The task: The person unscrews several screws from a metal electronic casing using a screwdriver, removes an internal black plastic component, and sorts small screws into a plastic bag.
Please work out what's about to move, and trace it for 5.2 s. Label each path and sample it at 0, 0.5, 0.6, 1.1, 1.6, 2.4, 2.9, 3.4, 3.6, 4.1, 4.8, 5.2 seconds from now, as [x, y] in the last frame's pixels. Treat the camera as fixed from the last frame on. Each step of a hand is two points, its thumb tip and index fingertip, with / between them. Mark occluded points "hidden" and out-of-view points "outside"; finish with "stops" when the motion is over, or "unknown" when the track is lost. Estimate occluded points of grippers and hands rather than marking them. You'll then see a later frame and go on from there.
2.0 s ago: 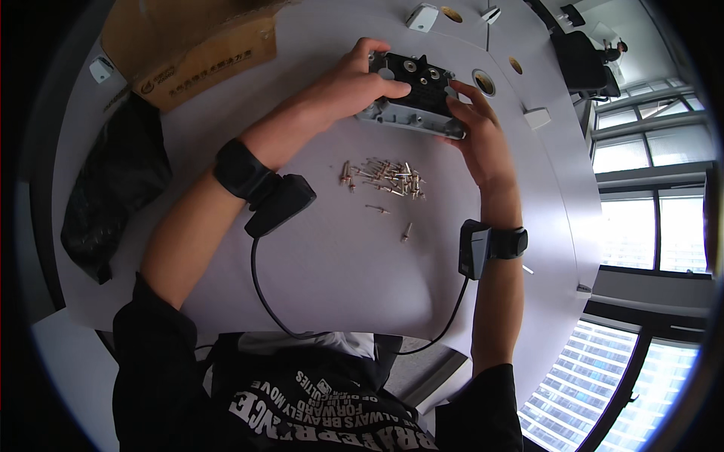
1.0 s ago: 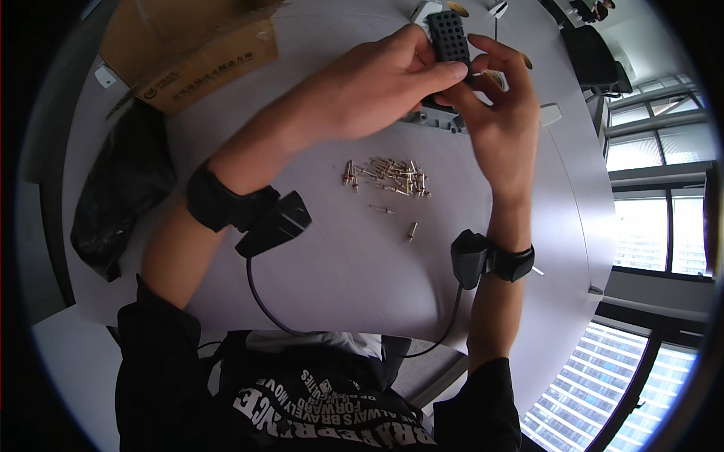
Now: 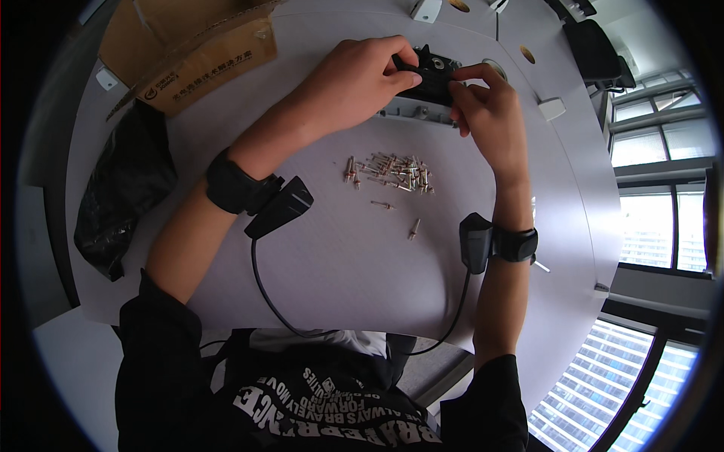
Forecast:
grey metal connector casing: [421, 93] [421, 93] [416, 87] [415, 87] [417, 85] [423, 92] [431, 99] [428, 96] [428, 97] [456, 87] [691, 136] hidden
black perforated plastic insert: [428, 84] [418, 89] [418, 89] [417, 90] [420, 91] [421, 110] [421, 121] [421, 115] [422, 116] [431, 121] hidden hidden
left hand: [413, 75]/[408, 66] [399, 81]/[348, 22] [404, 82]/[351, 33] [413, 82]/[359, 43] [416, 81]/[355, 43] [399, 101]/[360, 39] [396, 112]/[375, 44] [397, 107]/[375, 42] [397, 109]/[379, 43] [401, 106]/[408, 30] [472, 346]/[606, 97] [420, 293]/[536, 55]
right hand: [452, 84]/[452, 83] [443, 80]/[475, 67] [441, 84]/[459, 84] [441, 82]/[439, 90] [446, 81]/[443, 88] [440, 111]/[454, 95] [439, 122]/[456, 95] [441, 111]/[453, 92] [440, 117]/[449, 88] [451, 125]/[469, 75] [529, 162]/[595, 57] [618, 160]/[548, 57]

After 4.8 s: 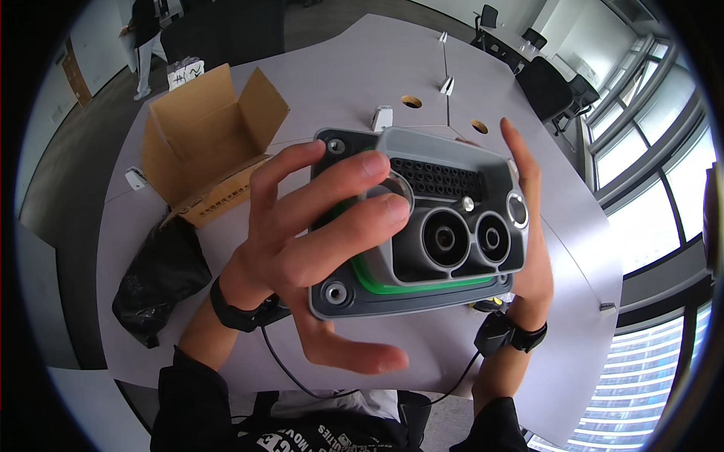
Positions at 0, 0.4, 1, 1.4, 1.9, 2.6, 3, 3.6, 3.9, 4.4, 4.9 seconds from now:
grey metal connector casing: [421, 220] [402, 213] [434, 168] [402, 194] [402, 190] [404, 198] [396, 213] [390, 205] [392, 205] [325, 271] [292, 309]
left hand: [398, 354]/[395, 219] [367, 330]/[380, 202] [359, 222]/[384, 127] [385, 197]/[360, 155] [388, 192]/[358, 157] [392, 196]/[374, 165] [389, 167]/[386, 172] [371, 148]/[371, 171] [371, 149]/[370, 169] [280, 223]/[283, 205] [253, 281]/[252, 262]
right hand: [445, 239]/[490, 133] [511, 212]/[448, 156] [472, 174]/[490, 153] [425, 208]/[444, 161] [420, 205]/[445, 164] [424, 203]/[443, 164] [451, 195]/[441, 180] [445, 163]/[428, 173] [442, 165]/[428, 171] [373, 238]/[365, 227] [404, 315]/[401, 292]

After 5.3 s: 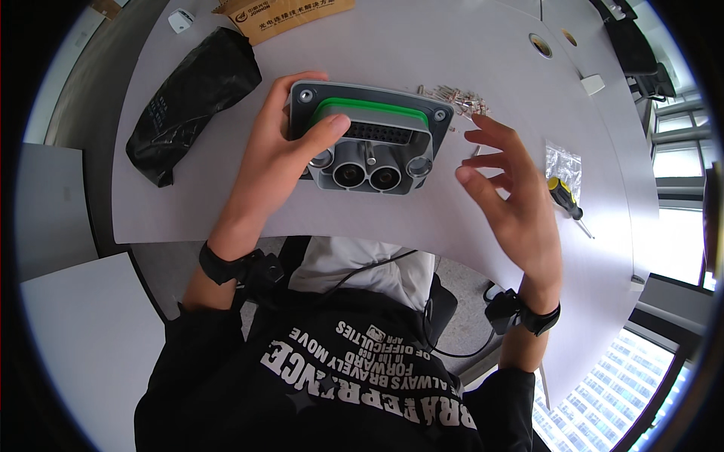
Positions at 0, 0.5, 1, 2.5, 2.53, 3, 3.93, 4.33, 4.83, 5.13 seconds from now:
grey metal connector casing: [369, 136] [372, 155] [371, 166] [369, 170] [369, 170] [369, 172] [363, 161] [360, 131] [369, 118] [365, 116]
black perforated plastic insert: hidden hidden [381, 175] [380, 194] [380, 195] [377, 201] hidden hidden hidden hidden
left hand: [345, 118]/[322, 75] [340, 212]/[310, 152] [351, 212]/[366, 199] [347, 234]/[345, 188] [347, 234]/[345, 188] [343, 231]/[347, 196] [323, 180]/[333, 137] [313, 98]/[321, 86] [354, 121]/[323, 47] [349, 114]/[310, 70]
right hand: [453, 174]/[476, 120] [427, 195]/[446, 139] [426, 216]/[445, 187] [416, 238]/[427, 186] [415, 238]/[424, 188] [416, 225]/[402, 198] [412, 199]/[418, 145] [392, 163]/[415, 77] [388, 116]/[409, 72] [385, 116]/[410, 79]

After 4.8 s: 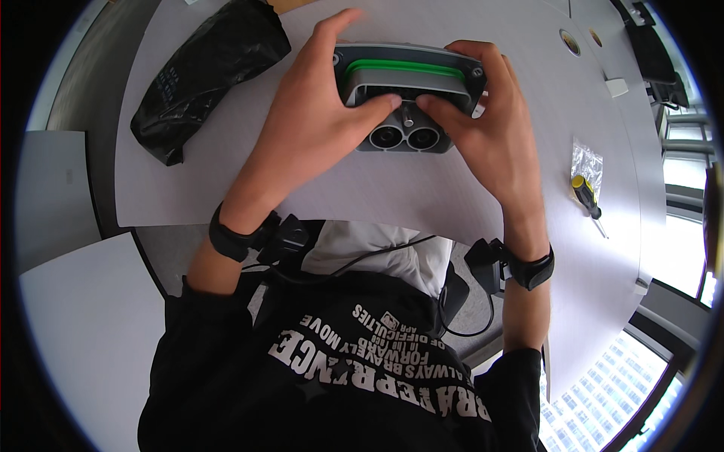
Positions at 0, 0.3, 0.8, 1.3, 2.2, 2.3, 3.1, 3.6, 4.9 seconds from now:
grey metal connector casing: [407, 97] [402, 95] [403, 97] [403, 97] [396, 101] [396, 102] [399, 108] [387, 135] [404, 138]
left hand: [393, 99]/[360, 18] [386, 92]/[342, 42] [385, 89]/[350, 46] [386, 89]/[348, 42] [388, 93]/[346, 50] [388, 93]/[346, 50] [377, 122]/[342, 77] [351, 175]/[330, 129] [358, 177]/[355, 182]
right hand: [427, 98]/[452, 54] [425, 97]/[452, 61] [424, 98]/[455, 62] [424, 96]/[453, 56] [419, 101]/[454, 64] [419, 102]/[454, 64] [437, 132]/[461, 96] [430, 170]/[446, 132] [435, 170]/[482, 108]

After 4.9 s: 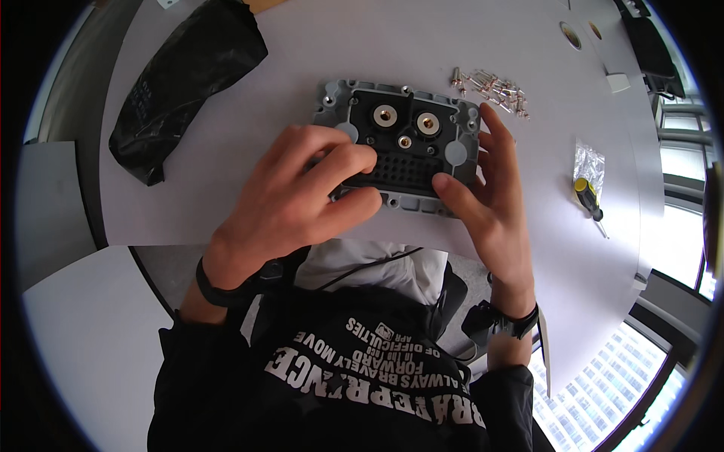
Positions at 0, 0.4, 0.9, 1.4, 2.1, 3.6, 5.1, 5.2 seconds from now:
black perforated plastic insert: [399, 172] [401, 175] [403, 181] [403, 186] [400, 180] [403, 176] [405, 166] [406, 166]
metal contact pin: hidden [512, 145] hidden hidden hidden [512, 145] hidden [440, 158]
left hand: [350, 191]/[346, 199] [329, 165]/[287, 91] [376, 169]/[334, 94] [368, 168]/[328, 93] [364, 172]/[331, 89] [363, 173]/[336, 94] [365, 166]/[336, 96] [366, 168]/[340, 99]
right hand: [433, 181]/[482, 110] [425, 178]/[477, 114] [428, 184]/[471, 113] [429, 180]/[497, 113] [417, 181]/[490, 116] [515, 155]/[520, 150] [460, 165]/[451, 153] [455, 163]/[445, 149]

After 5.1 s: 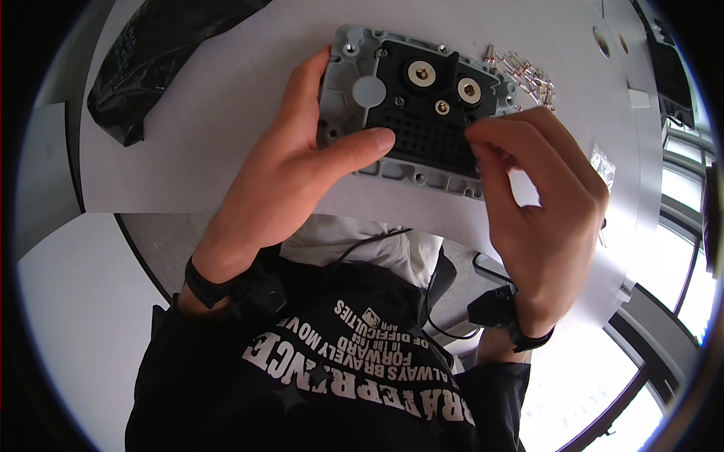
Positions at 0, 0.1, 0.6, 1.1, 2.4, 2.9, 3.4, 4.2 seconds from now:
grey metal connector casing: [416, 111] [417, 111] [414, 111] [416, 114] outside outside stops
black perforated plastic insert: [430, 141] [430, 141] [428, 140] [425, 142] outside outside stops
metal contact pin: hidden [464, 138] [463, 139] [533, 147] hidden hidden hidden hidden
small clear plastic bag: [603, 166] [603, 166] [603, 166] [603, 166] [603, 166] [603, 166] [603, 166] [570, 205]
yellow and black screwdriver: [599, 211] [599, 211] [599, 211] [599, 211] [599, 211] [599, 211] [590, 204] [588, 224]
left hand: [381, 135]/[352, 52] [382, 138]/[356, 56] [378, 137]/[353, 54] [380, 134]/[345, 54] outside outside [588, 156]/[603, 129] [598, 177]/[594, 165]
right hand: [488, 149]/[483, 135] [482, 147]/[476, 130] [479, 146]/[478, 137] [545, 159]/[551, 144] [561, 212]/[564, 204] [588, 242]/[606, 218] [578, 229]/[588, 199] [584, 237]/[591, 215]

